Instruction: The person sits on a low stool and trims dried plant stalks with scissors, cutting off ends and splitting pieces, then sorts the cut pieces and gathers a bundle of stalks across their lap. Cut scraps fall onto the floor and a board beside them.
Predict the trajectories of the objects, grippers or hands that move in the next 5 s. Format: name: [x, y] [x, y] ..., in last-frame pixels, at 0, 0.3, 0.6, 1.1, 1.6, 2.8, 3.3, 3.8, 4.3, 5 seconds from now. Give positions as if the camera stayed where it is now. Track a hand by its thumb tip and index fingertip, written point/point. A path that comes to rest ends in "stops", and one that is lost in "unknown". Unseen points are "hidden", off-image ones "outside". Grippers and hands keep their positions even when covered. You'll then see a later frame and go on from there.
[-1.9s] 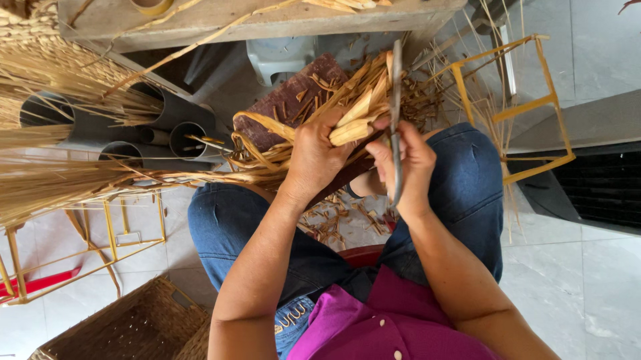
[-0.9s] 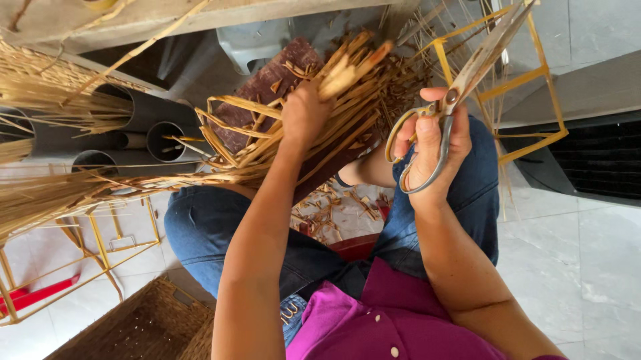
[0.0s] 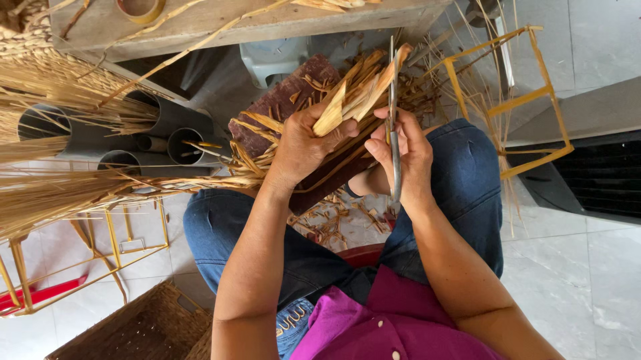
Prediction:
large metal scissors: [393, 118] [391, 120] [410, 113] [459, 115] [438, 111] [381, 124] [382, 122] [468, 114] [471, 107] [386, 115]
thick bundle of dried stalks: [343, 105] [342, 106] [337, 101] [319, 90] [312, 104] [328, 108] [333, 114] [353, 119] [338, 99] [312, 92]
left hand: [354, 126]/[355, 111] [352, 128]/[353, 118] [349, 114]/[349, 99] [321, 101]/[306, 93] [317, 119]/[306, 111] [340, 123]/[332, 110] [348, 127]/[341, 101] [352, 136]/[340, 121] [335, 121]/[322, 111] [323, 110]/[324, 104]
right hand: [366, 141]/[377, 114] [365, 142]/[377, 117] [386, 133]/[390, 120] [438, 131]/[434, 117] [417, 125]/[417, 111] [354, 147]/[369, 110] [356, 140]/[368, 115] [449, 120]/[447, 104] [451, 116]/[449, 102] [367, 130]/[376, 103]

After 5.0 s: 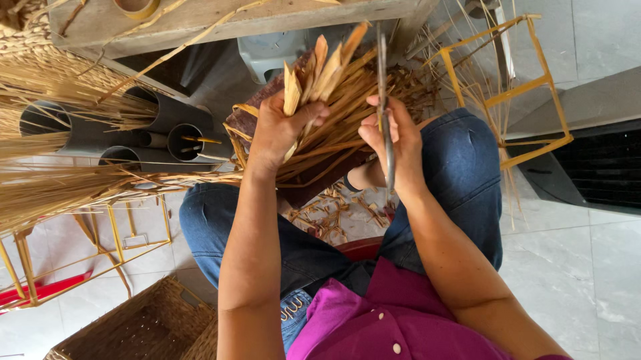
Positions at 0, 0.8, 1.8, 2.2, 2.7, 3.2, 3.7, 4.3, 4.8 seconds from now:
large metal scissors: [384, 110] [414, 106] [380, 110] [383, 109] [377, 112] [384, 115] [471, 98] [422, 104] [388, 107]
thick bundle of dried stalks: [309, 88] [315, 90] [296, 87] [319, 101] [318, 99] [324, 101] [378, 142] [310, 87] [332, 104]
left hand: [320, 107]/[321, 100] [331, 108]/[318, 95] [315, 105]/[312, 87] [329, 124]/[325, 109] [334, 123]/[330, 104] [339, 122]/[334, 107] [358, 150]/[357, 136] [328, 104]/[326, 91] [342, 128]/[336, 112]
right hand: [365, 125]/[373, 98] [394, 116]/[395, 102] [360, 125]/[367, 102] [360, 127]/[367, 108] [354, 132]/[364, 105] [363, 130]/[367, 116] [453, 112]/[448, 99] [402, 117]/[403, 97] [367, 129]/[374, 105]

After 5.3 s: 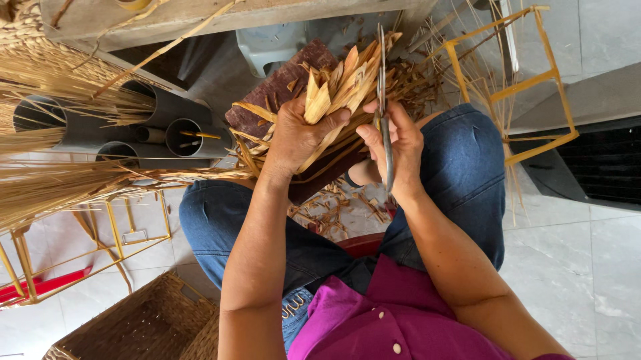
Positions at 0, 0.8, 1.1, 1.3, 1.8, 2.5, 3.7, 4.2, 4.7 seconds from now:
large metal scissors: [383, 108] [466, 95] [453, 95] [397, 97] [382, 107] [383, 97] [292, 112] [267, 145] [320, 79]
thick bundle of dried stalks: [330, 100] [353, 95] [324, 74] [296, 81] [330, 97] [318, 88] hidden hidden hidden
left hand: [346, 117]/[342, 99] [347, 112]/[333, 100] [330, 97]/[320, 86] [316, 95]/[314, 88] [344, 114]/[331, 93] [333, 110]/[329, 98] unknown
right hand: [359, 126]/[366, 109] [448, 108]/[441, 95] [434, 107]/[430, 90] [377, 115]/[383, 94] [355, 127]/[365, 103] [358, 116]/[364, 102] [299, 130]/[298, 101] [270, 165]/[265, 130] [329, 121]/[342, 87]

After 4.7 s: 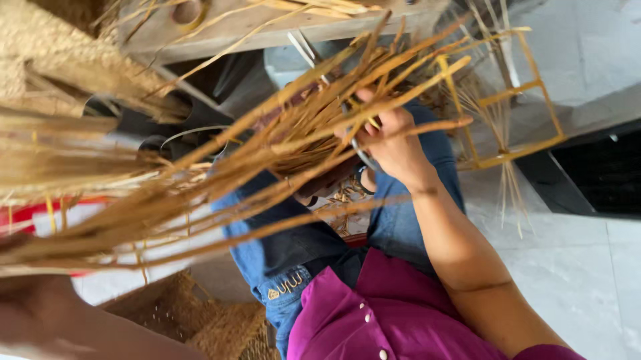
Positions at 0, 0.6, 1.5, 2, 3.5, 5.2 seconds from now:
large metal scissors: [335, 98] [400, 106] [561, 206] [462, 221] [458, 234] [463, 138]
thick bundle of dried stalks: hidden [287, 165] [259, 186] [255, 196] [262, 200] hidden
right hand: [342, 134]/[354, 105] [406, 151]/[423, 115] [556, 210]/[548, 198] [471, 244]/[450, 213] [450, 267]/[457, 224] [446, 163]/[446, 132]

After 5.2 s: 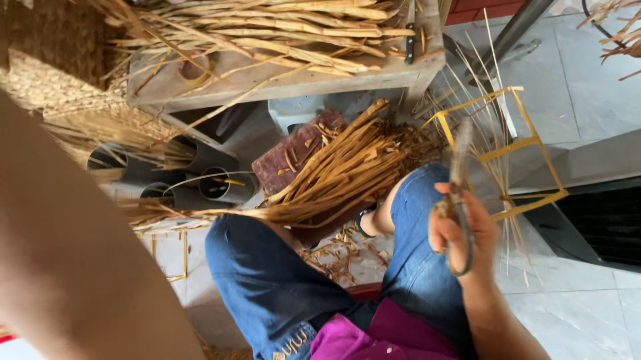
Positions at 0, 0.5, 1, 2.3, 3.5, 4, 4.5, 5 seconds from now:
large metal scissors: [456, 194] [456, 209] [448, 134] [409, 140] [361, 168] [369, 168] [444, 132] [443, 131]
small bunch of dried stalks: hidden hidden hidden [376, 159] [338, 169] [345, 167] [333, 142] [330, 134]
right hand: [440, 219]/[439, 187] [435, 231]/[445, 199] [431, 170]/[428, 139] [392, 151]/[396, 133] [352, 205]/[363, 156] [357, 200]/[368, 158] [433, 153]/[425, 138] [429, 153]/[426, 133]

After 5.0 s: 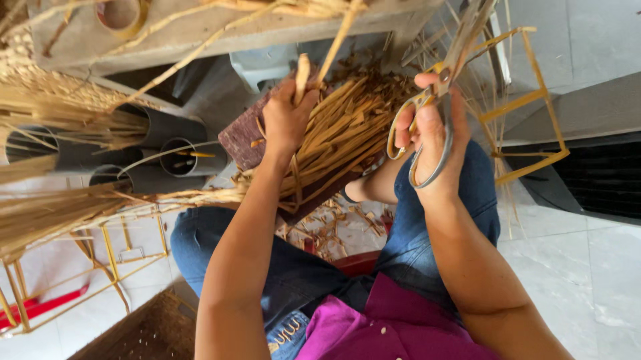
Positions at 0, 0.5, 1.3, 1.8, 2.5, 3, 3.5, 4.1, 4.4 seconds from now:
large metal scissors: [444, 80] [388, 103] [367, 125] [415, 102] [427, 93] [386, 102] [370, 114] stops
small bunch of dried stalks: [306, 85] [323, 133] [328, 128] [303, 112] [300, 110] [296, 104] [323, 110] [317, 117] [325, 116]
left hand: [315, 94]/[308, 90] [328, 146]/[329, 136] [342, 127]/[352, 113] [309, 113]/[323, 110] [312, 120]/[298, 116] [305, 107]/[307, 102] [336, 121]/[316, 100] [327, 123]/[333, 112] [339, 127]/[342, 119]
right hand: [427, 109]/[422, 82] [363, 136]/[377, 93] [344, 154]/[359, 104] [394, 120]/[396, 105] [413, 113]/[404, 98] [362, 126]/[372, 93] [347, 142]/[356, 107] [341, 147]/[359, 101] [341, 142]/[361, 102]

